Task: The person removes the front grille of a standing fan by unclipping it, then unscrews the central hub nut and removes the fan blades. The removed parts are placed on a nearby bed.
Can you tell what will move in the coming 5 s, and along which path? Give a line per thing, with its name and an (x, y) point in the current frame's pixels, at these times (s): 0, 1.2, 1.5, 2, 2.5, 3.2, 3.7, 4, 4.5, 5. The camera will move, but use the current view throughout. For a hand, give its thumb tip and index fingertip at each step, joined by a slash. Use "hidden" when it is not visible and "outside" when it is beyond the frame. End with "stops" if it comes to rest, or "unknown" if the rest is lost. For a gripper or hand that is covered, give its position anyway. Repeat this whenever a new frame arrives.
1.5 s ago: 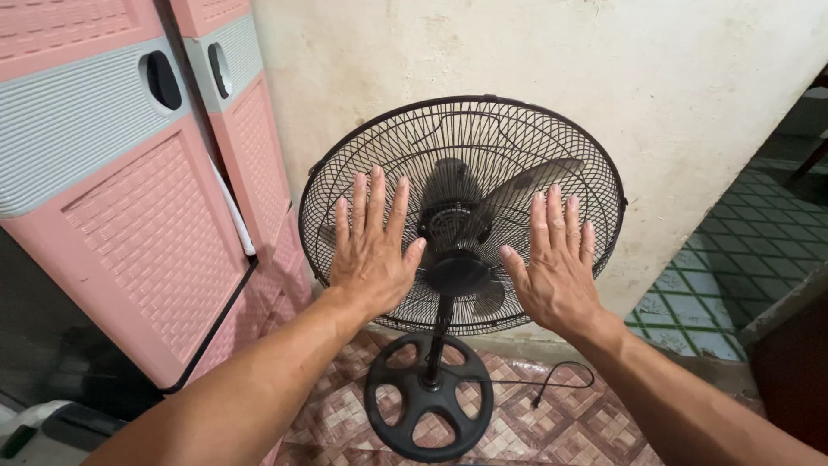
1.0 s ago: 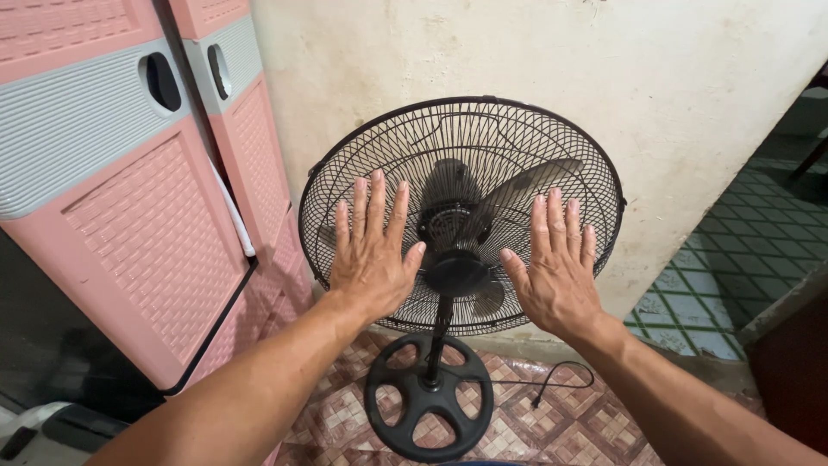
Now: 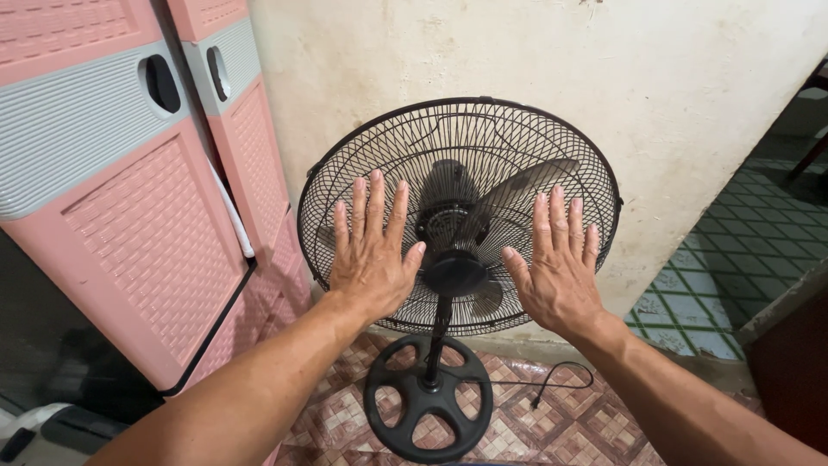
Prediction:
left hand: (423, 246)/(401, 182) (428, 250)/(406, 186) (450, 244)/(426, 180) (478, 186)/(469, 162) (487, 156)/(481, 123) (580, 190)/(582, 113) (588, 205)/(595, 122) (590, 205)/(594, 123) (595, 203)/(593, 126) (602, 198)/(593, 124)
right hand: (505, 250)/(543, 196) (516, 252)/(555, 199) (544, 250)/(582, 202) (598, 211)/(604, 196) (601, 209)/(604, 208) (630, 203)/(626, 210) (616, 208)/(605, 207) (616, 201)/(603, 206) (620, 195)/(611, 209) (623, 195)/(613, 206)

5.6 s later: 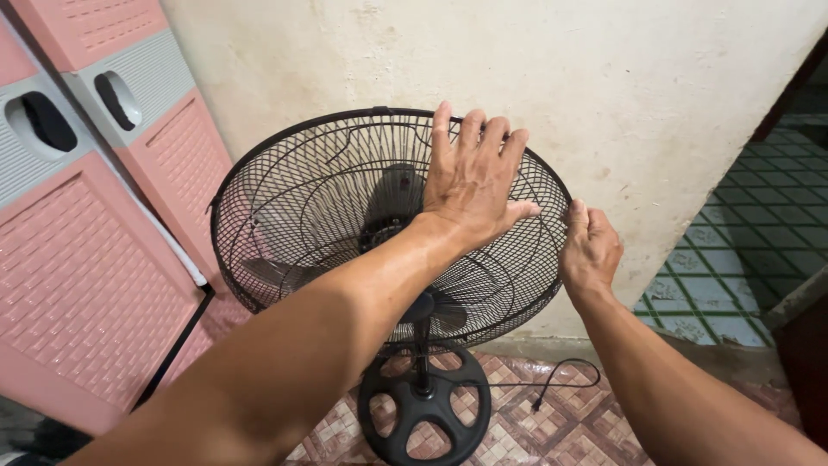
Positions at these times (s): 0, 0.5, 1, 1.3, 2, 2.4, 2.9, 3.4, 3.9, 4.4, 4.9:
black standing fan: (404, 263) (402, 264) (399, 261) (399, 261) (398, 261) (397, 261) (402, 263) (398, 264) (394, 262) (377, 271) (340, 275)
left hand: (538, 215)/(518, 134) (518, 210)/(489, 134) (520, 205)/(494, 132) (521, 205)/(491, 135) (521, 206)/(493, 135) (521, 206)/(494, 132) (523, 206)/(500, 128) (457, 175)/(392, 68) (353, 177)/(256, 120) (334, 185)/(245, 127) (236, 198)/(189, 171)
right hand: (580, 203)/(571, 216) (573, 204)/(568, 219) (582, 194)/(574, 215) (585, 198)/(577, 216) (586, 198)/(578, 216) (609, 215)/(579, 223) (581, 197)/(578, 226) (515, 150)/(517, 146) (513, 145)/(510, 145) (424, 121)/(426, 112) (359, 107)/(377, 106)

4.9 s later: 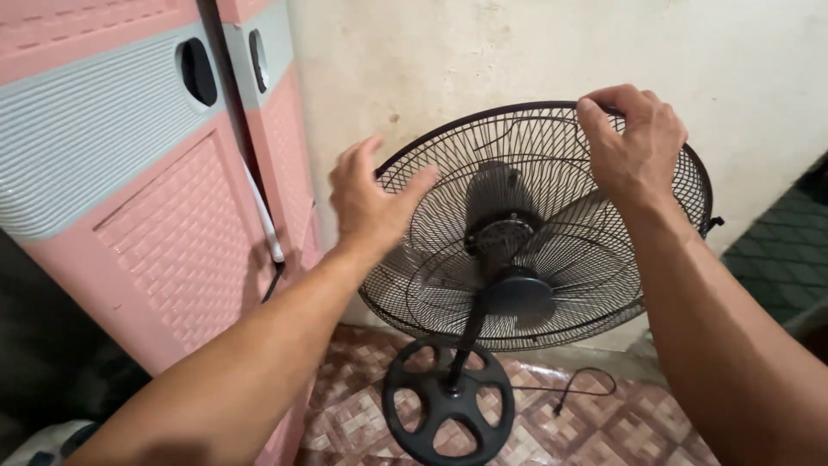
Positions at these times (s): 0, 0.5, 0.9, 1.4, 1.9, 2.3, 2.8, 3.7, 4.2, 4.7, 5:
left hand: (429, 175)/(376, 142) (356, 182)/(363, 190) (366, 199)/(362, 197) (368, 195)/(359, 199) (373, 170)/(373, 194) (397, 193)/(366, 197) (393, 198)/(367, 191) (403, 193)/(372, 209) (401, 205)/(372, 200) (397, 205)/(374, 204) (394, 212)/(363, 209)
right hand: (586, 106)/(591, 108) (583, 119)/(588, 123) (579, 120)/(585, 123) (466, 137)/(479, 114) (417, 239)/(423, 138) (415, 237)/(428, 138) stops

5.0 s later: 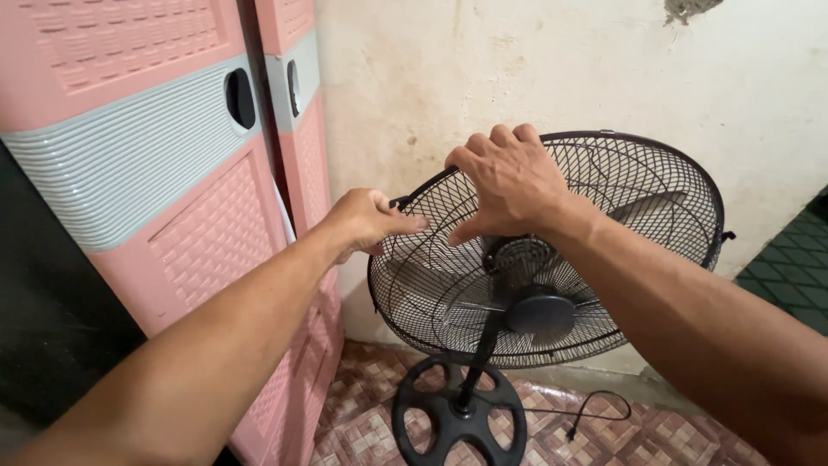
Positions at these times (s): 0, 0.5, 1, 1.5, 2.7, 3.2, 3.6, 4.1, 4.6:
left hand: (426, 226)/(394, 224) (380, 259)/(379, 247) (385, 260)/(378, 253) (365, 299)/(378, 294) (382, 290)/(387, 309) (374, 293)/(383, 309) (374, 291)/(380, 297) stops
right hand: (451, 252)/(459, 162) (444, 256)/(438, 161) (433, 262)/(418, 174) (431, 251)/(422, 175) stops

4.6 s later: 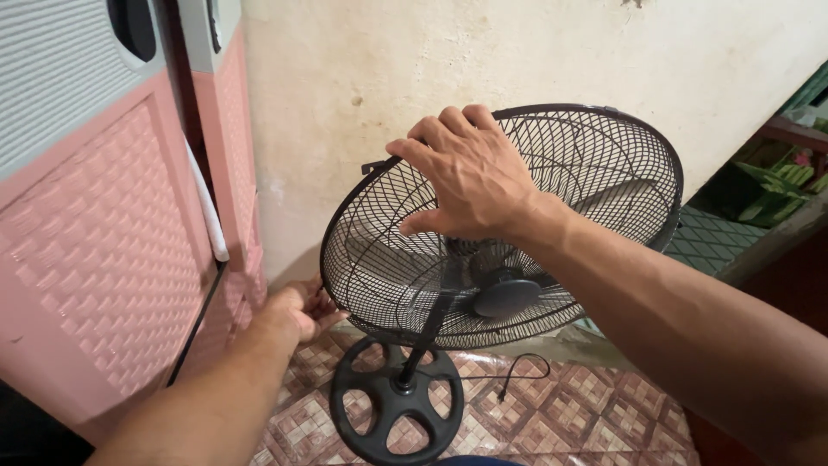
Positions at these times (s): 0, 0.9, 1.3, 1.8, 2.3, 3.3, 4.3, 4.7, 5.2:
black standing fan: (495, 265) (494, 266) (495, 261) (491, 261) (502, 256) (492, 255) (458, 248) (424, 238) (463, 240)
left hand: (319, 274)/(325, 285) (432, 242)/(393, 107) (428, 224)/(408, 126) (508, 212)/(504, 102) (562, 222)/(524, 102) (613, 228)/(626, 90) (603, 226)/(610, 90) (558, 193)/(473, 112) (388, 198)/(356, 218)
right hand: (402, 239)/(394, 143) (416, 213)/(398, 126) (554, 204)/(611, 101) (643, 214)/(679, 164) (676, 216)/(681, 194) (591, 277)/(568, 289) (577, 288)/(568, 288) (578, 288)/(568, 289) (587, 286)/(571, 281)

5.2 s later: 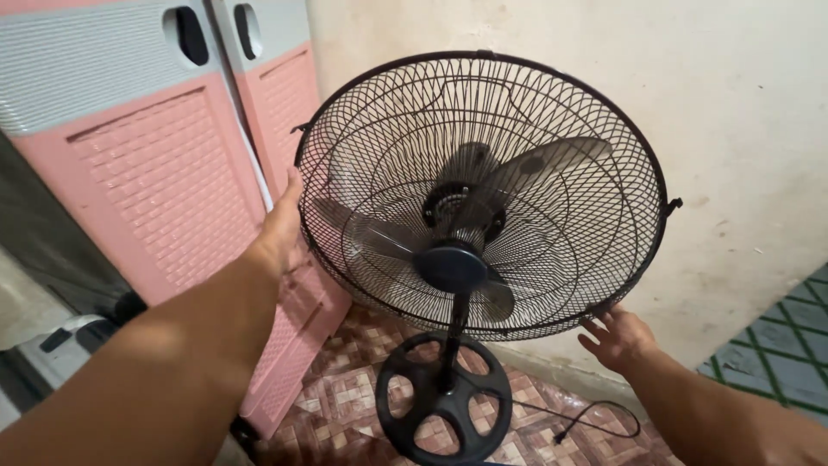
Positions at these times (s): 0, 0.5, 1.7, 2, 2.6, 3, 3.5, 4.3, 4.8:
black standing fan: (459, 234) (462, 238) (475, 248) (469, 256) (478, 249) (478, 249) (482, 244) (486, 244) (497, 245)
left hand: (293, 165)/(309, 189) (278, 168)/(306, 189) (296, 190)/(300, 219) (294, 198)/(304, 229) (316, 260)/(339, 279) (338, 289)/(365, 300) (341, 292)/(373, 304) (345, 295)/(379, 310) (402, 314)/(413, 319)
right hand: (611, 308)/(595, 299) (613, 308)/(596, 302) (608, 320)/(577, 329) (601, 330)/(568, 340) (553, 342)/(531, 341) (524, 343)/(512, 337) (508, 335)/(498, 333) (510, 336)/(501, 332) (550, 337)/(526, 330)

